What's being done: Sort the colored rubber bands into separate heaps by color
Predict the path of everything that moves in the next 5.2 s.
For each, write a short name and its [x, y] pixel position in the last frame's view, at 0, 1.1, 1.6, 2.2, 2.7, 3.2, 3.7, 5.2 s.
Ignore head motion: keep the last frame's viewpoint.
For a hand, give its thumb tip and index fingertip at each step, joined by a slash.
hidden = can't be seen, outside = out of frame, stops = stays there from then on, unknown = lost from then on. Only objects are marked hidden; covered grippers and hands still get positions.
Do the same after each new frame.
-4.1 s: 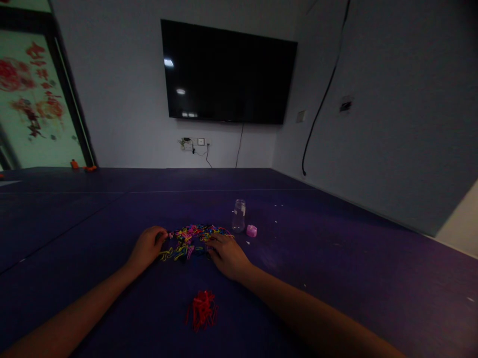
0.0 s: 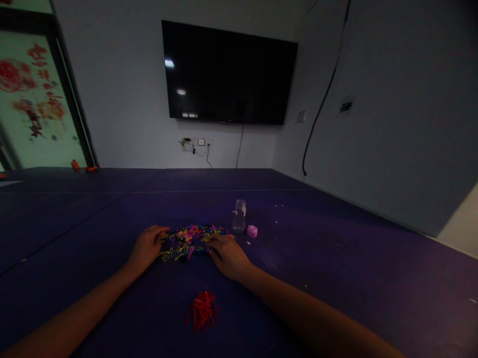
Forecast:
left hand: [164, 233]/[172, 232] [200, 292]/[209, 300] [180, 243]/[188, 243] [173, 238]/[180, 237] [170, 237]/[174, 236] [171, 238]/[174, 244] [174, 241]/[180, 242] [165, 240]/[174, 238]

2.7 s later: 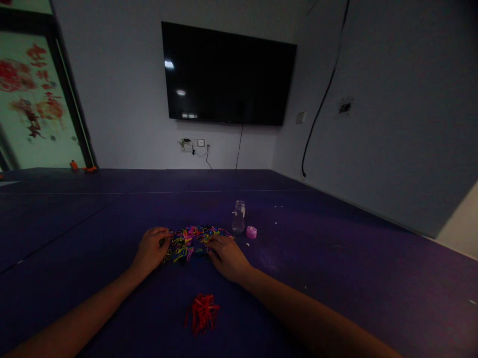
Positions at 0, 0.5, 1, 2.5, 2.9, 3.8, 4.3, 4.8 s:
left hand: [169, 238]/[173, 238] [170, 240]/[173, 245] [173, 243]/[179, 244] [164, 242]/[173, 240] [168, 239]/[176, 236] [195, 269]/[203, 272] [186, 244]/[192, 241] [185, 244]/[188, 236]

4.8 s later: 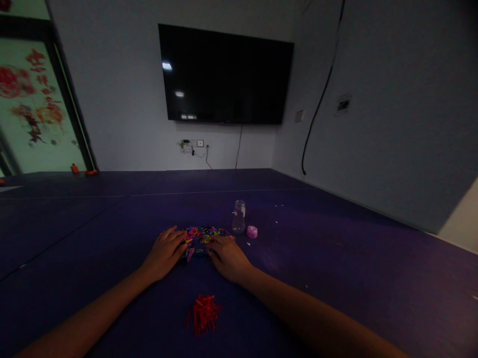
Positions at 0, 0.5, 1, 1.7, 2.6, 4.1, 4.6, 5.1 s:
left hand: [186, 245]/[189, 237] [190, 250]/[195, 254] [194, 255]/[192, 270] [177, 241]/[185, 241] [175, 240]/[184, 240] [175, 239]/[177, 241] [170, 238]/[174, 237] [174, 241]/[177, 243]

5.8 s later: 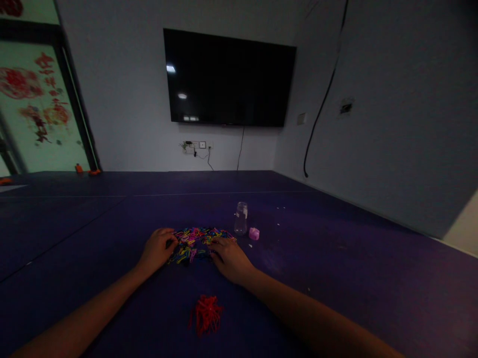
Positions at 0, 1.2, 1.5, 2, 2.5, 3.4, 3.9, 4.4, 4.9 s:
red rubber band: hidden hidden hidden hidden hidden hidden hidden [224, 239] [194, 296]
left hand: [176, 241]/[177, 246] [171, 241]/[178, 238] [178, 241]/[180, 244] [180, 237]/[183, 240] [202, 301]/[213, 306] [201, 263]/[208, 257] [191, 252]/[197, 246] [199, 265]/[200, 271] [194, 253]/[198, 248]
right hand: [213, 255]/[206, 252] [213, 254]/[206, 252] [213, 255]/[206, 253] [213, 254]/[206, 253] [227, 250]/[211, 237] [223, 254]/[212, 250] [230, 241]/[216, 235] [226, 239]/[218, 239] [202, 292]/[191, 294]

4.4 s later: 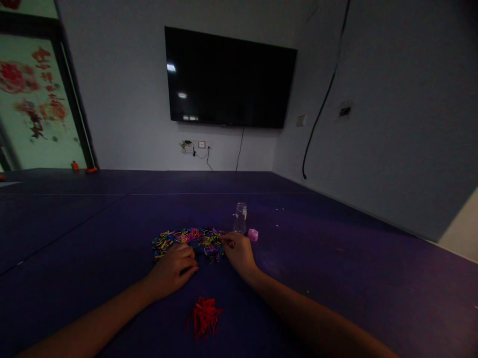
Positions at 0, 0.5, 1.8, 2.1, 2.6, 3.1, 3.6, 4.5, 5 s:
red rubber band: [222, 240] [192, 297] hidden hidden hidden hidden hidden hidden hidden
red rubber band: hidden hidden hidden hidden hidden [196, 257] [207, 298] hidden hidden
left hand: [197, 266]/[198, 272] [192, 254]/[196, 248] [187, 247]/[191, 241] [188, 247]/[192, 242] [185, 247]/[190, 242] [194, 261]/[201, 263] [208, 287]/[209, 307] [195, 245]/[197, 238] [195, 246]/[198, 237]
right hand: [225, 240]/[217, 239] [200, 293]/[188, 295] [215, 250]/[206, 248] [215, 251]/[205, 249] [214, 251]/[205, 250] stops

